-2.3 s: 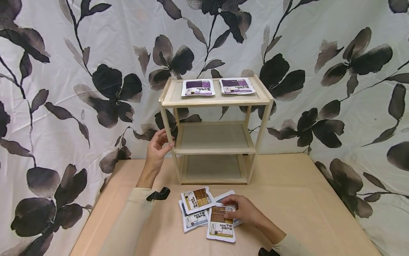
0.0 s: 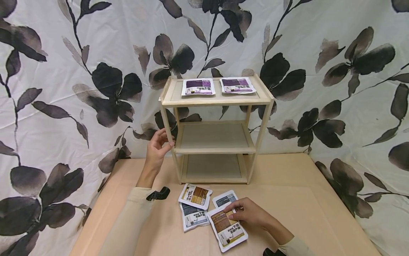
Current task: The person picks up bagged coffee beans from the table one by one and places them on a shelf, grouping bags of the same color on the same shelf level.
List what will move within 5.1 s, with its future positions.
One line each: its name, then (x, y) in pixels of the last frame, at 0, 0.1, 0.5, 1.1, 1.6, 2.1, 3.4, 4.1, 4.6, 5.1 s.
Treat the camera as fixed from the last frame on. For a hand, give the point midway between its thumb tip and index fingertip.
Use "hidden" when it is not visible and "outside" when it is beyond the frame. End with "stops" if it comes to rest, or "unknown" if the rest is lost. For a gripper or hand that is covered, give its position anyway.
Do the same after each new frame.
brown and white coffee bag: (227, 227) (227, 227) (226, 221) (226, 208) (225, 195) (223, 178) (223, 147) (224, 136) (226, 134) (230, 133)
right hand: (232, 216) (232, 215) (233, 212) (233, 201) (234, 186) (234, 170) (234, 138) (236, 127) (238, 124) (244, 124)

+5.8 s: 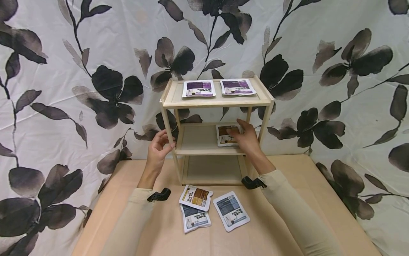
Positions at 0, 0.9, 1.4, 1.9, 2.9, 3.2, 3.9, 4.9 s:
right hand: (238, 124) (235, 141) (225, 159) (219, 171) (205, 196) (206, 200) (208, 201) (208, 195)

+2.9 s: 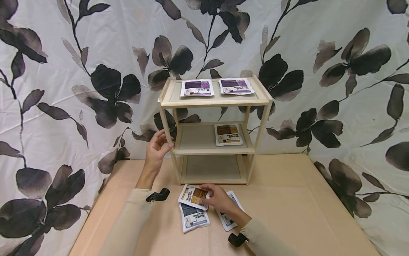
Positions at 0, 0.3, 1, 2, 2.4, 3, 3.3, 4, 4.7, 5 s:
brown and white coffee bag: (195, 197) (194, 200) (196, 203) (196, 200) (201, 204) (203, 204) (205, 205) (204, 204) stops
right hand: (204, 195) (205, 199) (206, 200) (207, 194) (210, 194) (210, 195) (211, 196) (210, 198) (212, 195) (213, 194)

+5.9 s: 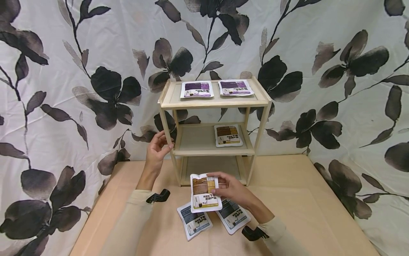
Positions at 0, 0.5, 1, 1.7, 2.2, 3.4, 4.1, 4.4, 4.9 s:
brown and white coffee bag: (206, 193) (205, 183) (205, 170) (204, 153) (204, 146) (200, 136) (200, 134) (198, 136) (197, 137)
right hand: (214, 184) (215, 174) (215, 162) (215, 145) (214, 138) (209, 128) (209, 126) (213, 125) (213, 129)

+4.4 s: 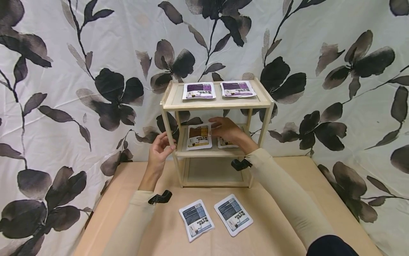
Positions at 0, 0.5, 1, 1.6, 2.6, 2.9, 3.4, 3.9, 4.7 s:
right hand: (215, 126) (215, 130) (213, 146) (211, 167) (210, 190) (208, 194) (208, 199) (205, 205) (202, 207)

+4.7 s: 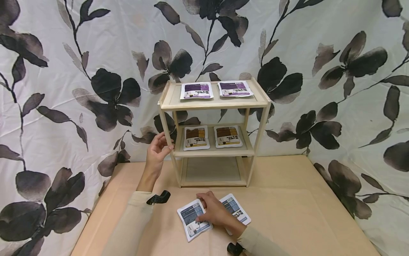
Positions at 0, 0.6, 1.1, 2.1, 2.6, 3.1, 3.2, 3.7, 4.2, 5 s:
blue and white coffee bag: (195, 220) (196, 220) (198, 216) (205, 203) (209, 192) (215, 181) (215, 179) (219, 172) (223, 170) (226, 169)
right hand: (201, 208) (200, 210) (203, 210) (213, 196) (218, 186) (223, 175) (224, 173) (229, 166) (234, 163) (236, 164)

